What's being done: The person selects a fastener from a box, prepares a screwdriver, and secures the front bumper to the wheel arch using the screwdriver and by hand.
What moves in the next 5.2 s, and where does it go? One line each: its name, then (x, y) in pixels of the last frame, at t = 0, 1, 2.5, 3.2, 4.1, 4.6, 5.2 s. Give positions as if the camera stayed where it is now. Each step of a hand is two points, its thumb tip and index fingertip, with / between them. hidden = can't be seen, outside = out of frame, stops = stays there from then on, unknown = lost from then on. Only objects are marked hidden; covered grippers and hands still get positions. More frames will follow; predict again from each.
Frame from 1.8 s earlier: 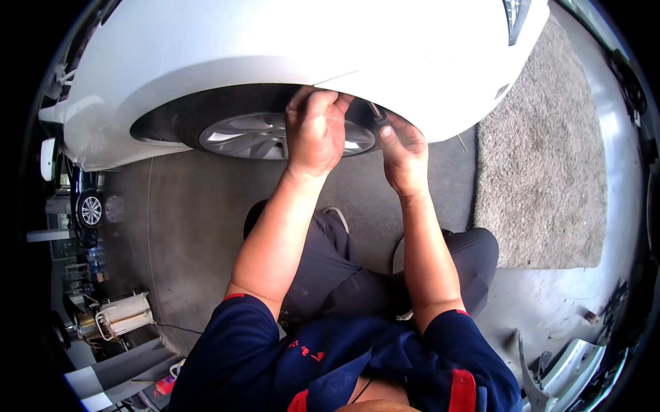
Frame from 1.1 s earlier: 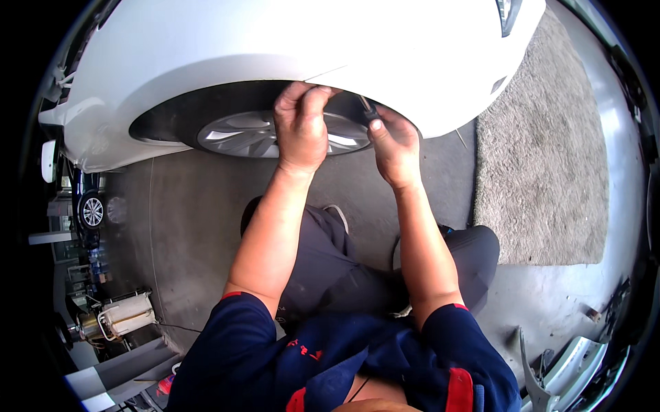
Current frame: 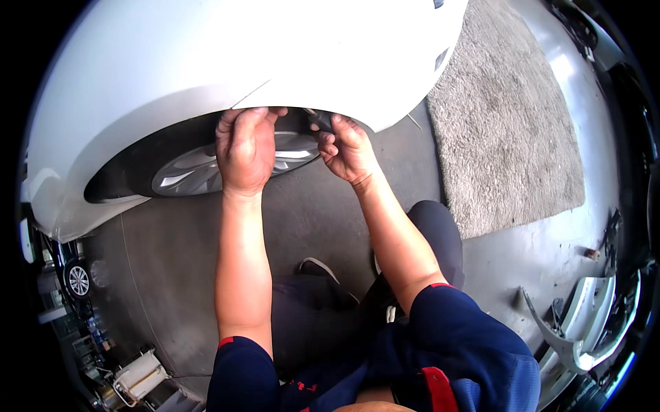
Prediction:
left hand: (257, 107)/(263, 96) (264, 113)/(272, 93) (259, 107)/(263, 89) (264, 112)/(272, 88) (267, 115)/(271, 85) (269, 113)/(279, 90) (267, 118)/(272, 84)
right hand: (339, 114)/(322, 114) (346, 127)/(326, 124) (332, 127)/(308, 120) (338, 124)/(321, 120) (336, 129)/(320, 114) (337, 129)/(321, 114) (336, 129)/(315, 115)

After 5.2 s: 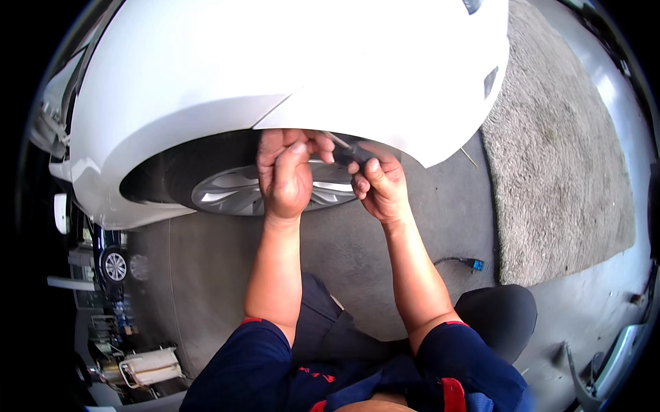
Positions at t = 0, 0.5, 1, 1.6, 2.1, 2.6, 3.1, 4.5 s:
left hand: (296, 143)/(301, 106) (297, 142)/(296, 109) (285, 140)/(287, 102) (286, 138)/(284, 90) (297, 131)/(302, 113) (295, 132)/(299, 112) (296, 134)/(301, 106) (290, 139)/(296, 100)

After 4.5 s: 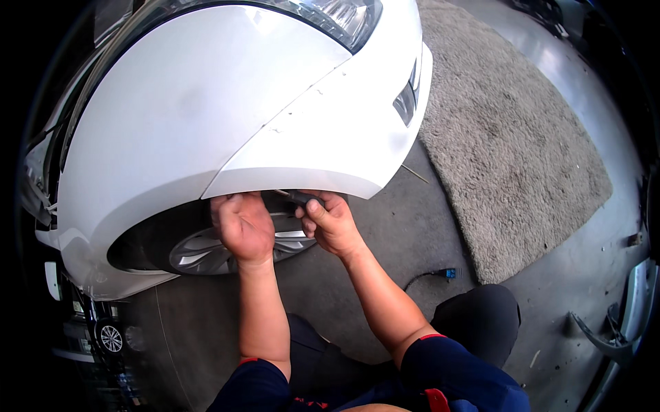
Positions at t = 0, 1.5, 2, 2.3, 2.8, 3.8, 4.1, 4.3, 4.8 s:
left hand: (233, 200)/(231, 168) (228, 197)/(231, 183) (228, 195)/(231, 181) (225, 196)/(226, 177) (221, 196)/(220, 173) (221, 200)/(223, 166) (226, 196)/(226, 175) (225, 198)/(225, 166) (231, 194)/(233, 181)
right hand: (311, 201)/(299, 190) (313, 201)/(290, 208) (315, 204)/(296, 200) (318, 200)/(303, 192) (318, 197)/(304, 194) (324, 197)/(306, 195) (323, 197)/(302, 194) (325, 197)/(302, 195) (322, 202)/(310, 188)

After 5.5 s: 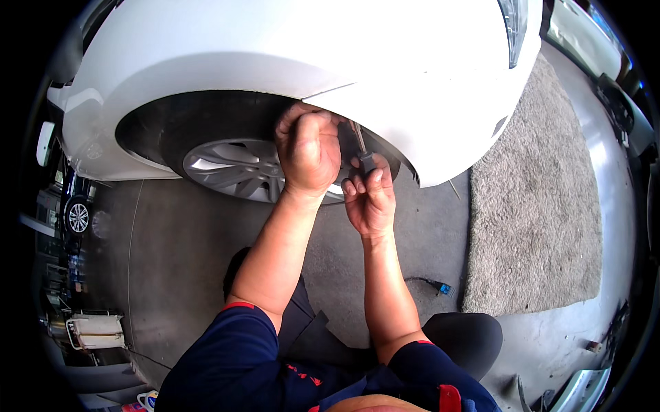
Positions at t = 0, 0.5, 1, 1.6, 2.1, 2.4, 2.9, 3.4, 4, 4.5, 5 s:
black-handled screwdriver: (365, 158) (369, 157) (380, 155) hidden hidden hidden hidden hidden hidden hidden hidden
left hand: (318, 117)/(325, 120) (322, 114)/(333, 110) (325, 110)/(338, 111) (346, 110)/(365, 93) (337, 109)/(361, 88) (359, 118)/(372, 96) (351, 111)/(367, 88) (390, 112)/(407, 94) (365, 121)/(370, 78) (386, 127)/(404, 96) (345, 130)/(367, 109)
right hand: (384, 172)/(373, 156) (385, 166)/(370, 155) (406, 164)/(382, 155) (419, 168)/(410, 163) (427, 178)/(410, 169) (436, 184)/(420, 176) (441, 187)/(426, 179) (439, 184)/(425, 176) (440, 181)/(432, 172) (423, 180)/(401, 172) (401, 167)/(392, 140)

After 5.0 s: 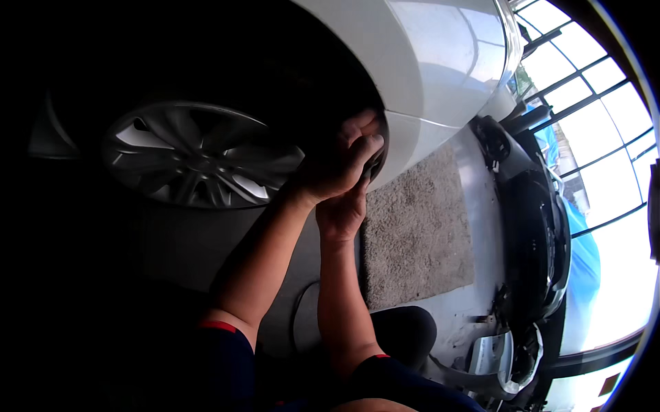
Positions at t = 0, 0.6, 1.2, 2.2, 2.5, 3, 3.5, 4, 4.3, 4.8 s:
black-handled screwdriver: hidden (343, 162) (329, 171) (328, 172) (334, 168) (341, 171) (323, 172) (328, 170) (323, 170) (330, 167)
left hand: (356, 138)/(370, 124) (379, 128)/(392, 100) (352, 124)/(370, 94) (351, 113)/(366, 97) (339, 114)/(369, 104) (333, 124)/(360, 118) (347, 139)/(364, 136) (350, 125)/(350, 137) (376, 111)/(361, 116) (378, 112)/(359, 117)
right hand: (352, 176)/(339, 151) (360, 169)/(343, 164) (344, 172)/(336, 171) (344, 171)/(323, 175) (355, 167)/(331, 165) (355, 170)/(340, 175) (340, 163)/(321, 168) (344, 172)/(332, 173) (340, 166)/(319, 168) (347, 168)/(322, 170)

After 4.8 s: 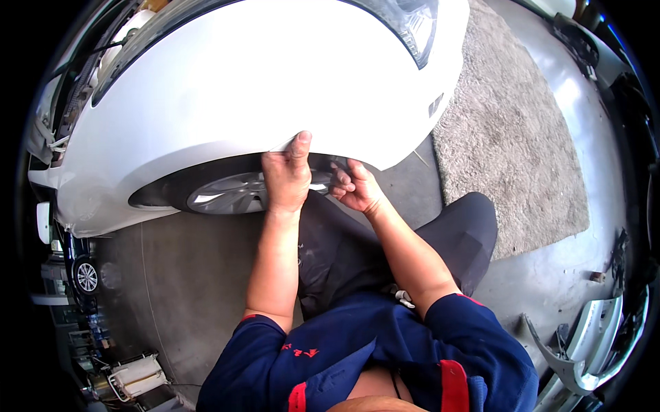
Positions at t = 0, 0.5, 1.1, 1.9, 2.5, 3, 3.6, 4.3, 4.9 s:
left hand: (305, 133)/(307, 136) (296, 135)/(297, 126) (311, 139)/(306, 130) (306, 141)/(303, 133) (320, 155)/(320, 144) (323, 153)/(320, 142) (318, 145)/(319, 141) (284, 157)/(292, 125) (279, 130)/(297, 105)
right hand: (354, 157)/(335, 166) (350, 155)/(328, 170) (356, 159)/(339, 171) (358, 153)/(340, 168) (364, 153)/(341, 171) (359, 153)/(339, 171) (350, 164)/(348, 173) (350, 159)/(337, 163) (353, 154)/(346, 163)

